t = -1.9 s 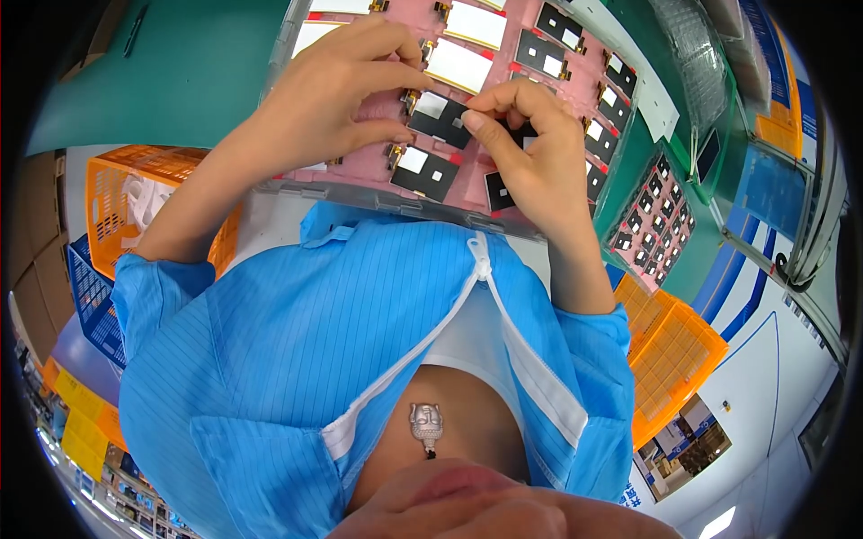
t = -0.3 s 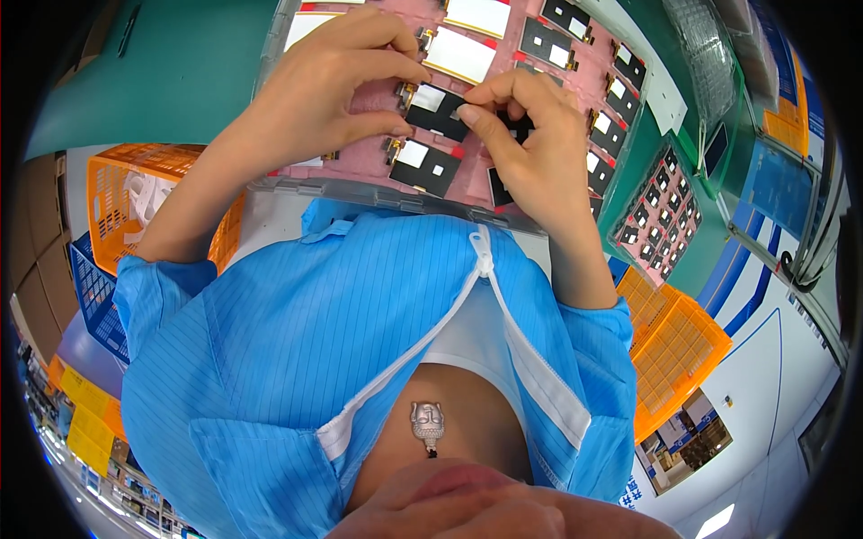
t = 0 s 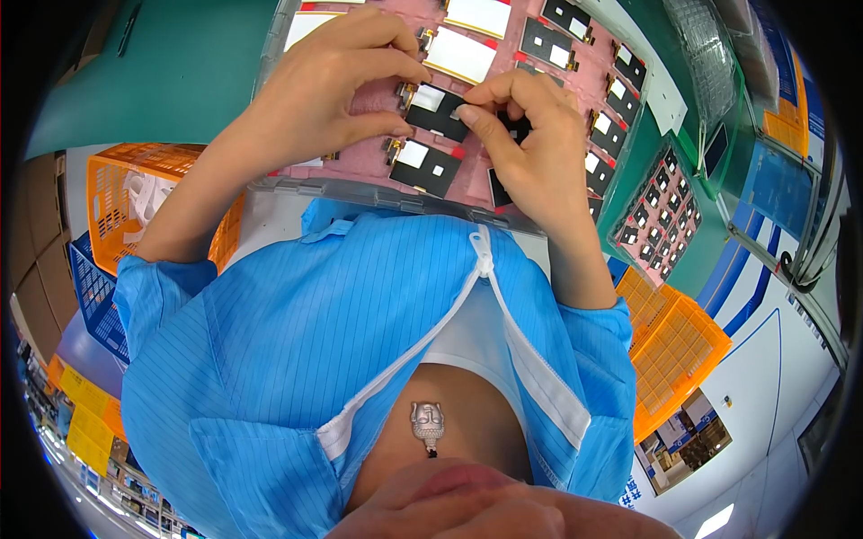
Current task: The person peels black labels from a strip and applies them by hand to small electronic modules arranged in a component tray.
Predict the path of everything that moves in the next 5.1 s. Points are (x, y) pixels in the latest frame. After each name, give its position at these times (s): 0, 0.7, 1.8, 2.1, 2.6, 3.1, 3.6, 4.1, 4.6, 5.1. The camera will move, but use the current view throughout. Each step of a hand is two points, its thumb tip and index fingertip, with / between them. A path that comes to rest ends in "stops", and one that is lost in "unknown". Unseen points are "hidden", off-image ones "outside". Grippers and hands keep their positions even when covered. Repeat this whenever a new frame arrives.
black die-cut label: hidden hidden outside outside outside outside outside outside (527, 84) (474, 63)
left hand: (387, 127)/(422, 79) (390, 126)/(423, 78) outside outside outside outside outside outside (396, 66)/(433, 28) (413, 68)/(435, 27)
right hand: (466, 114)/(475, 106) (456, 120)/(464, 100) outside outside outside outside outside (680, 23)/(684, 18) (541, 85)/(549, 63) (502, 65)/(506, 56)

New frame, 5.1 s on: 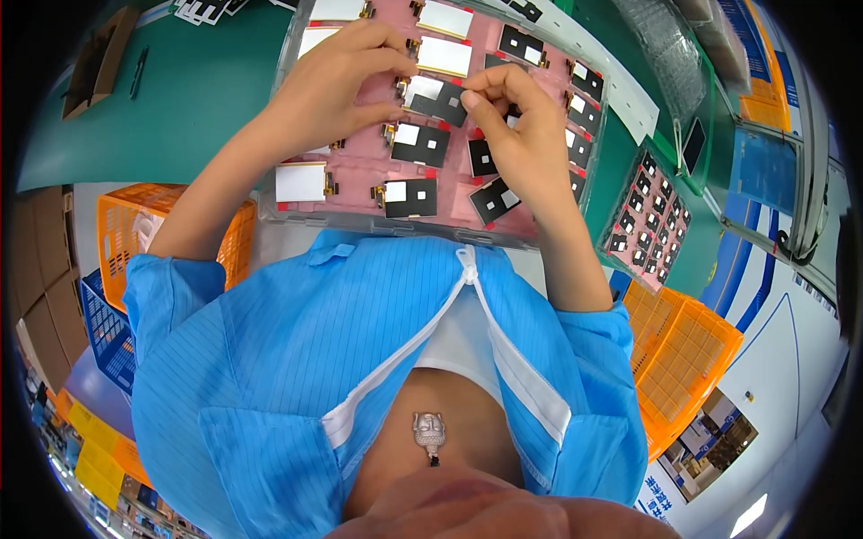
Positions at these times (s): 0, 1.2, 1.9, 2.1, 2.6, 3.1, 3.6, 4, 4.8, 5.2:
left hand: (394, 111)/(409, 73) (386, 114)/(415, 71) (387, 114)/(415, 70) (388, 114)/(415, 71) (385, 114)/(412, 71) (388, 109)/(414, 67) outside outside outside unknown
right hand: (468, 99)/(472, 91) (457, 98)/(463, 91) (456, 98)/(464, 93) (454, 98)/(464, 94) (452, 104)/(460, 95) (449, 105)/(461, 90) (553, 19)/(553, 13) (524, 23)/(532, 5) (531, 25)/(535, 13) (526, 18)/(533, 14)

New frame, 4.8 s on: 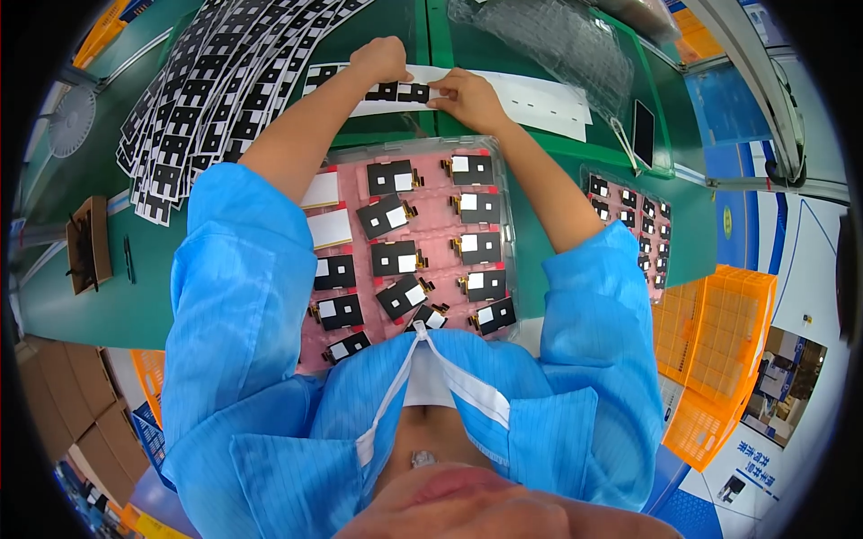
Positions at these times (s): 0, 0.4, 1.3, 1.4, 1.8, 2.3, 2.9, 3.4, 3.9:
black die-cut label: (414, 93) (414, 96) (418, 172) (391, 197) (349, 210) (348, 208) (348, 206) (351, 202) (354, 201)
right hand: (431, 105)/(430, 89) (422, 101)/(428, 91) (434, 145)/(437, 140) (408, 174)/(411, 165) (358, 196)/(360, 190) (354, 198)/(356, 192) (351, 202)/(354, 200) stops

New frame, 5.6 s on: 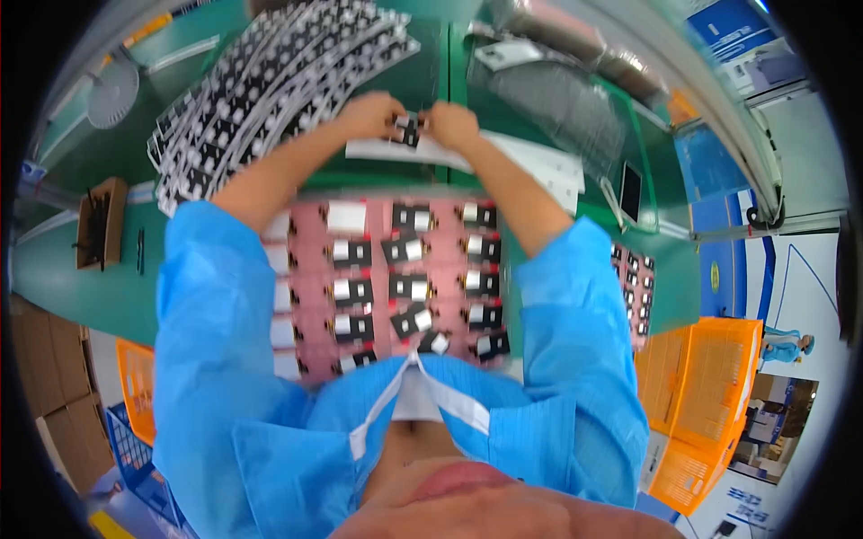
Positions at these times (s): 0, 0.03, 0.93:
left hand: (394, 139)/(400, 120) (397, 141)/(405, 121) (412, 143)/(420, 117)

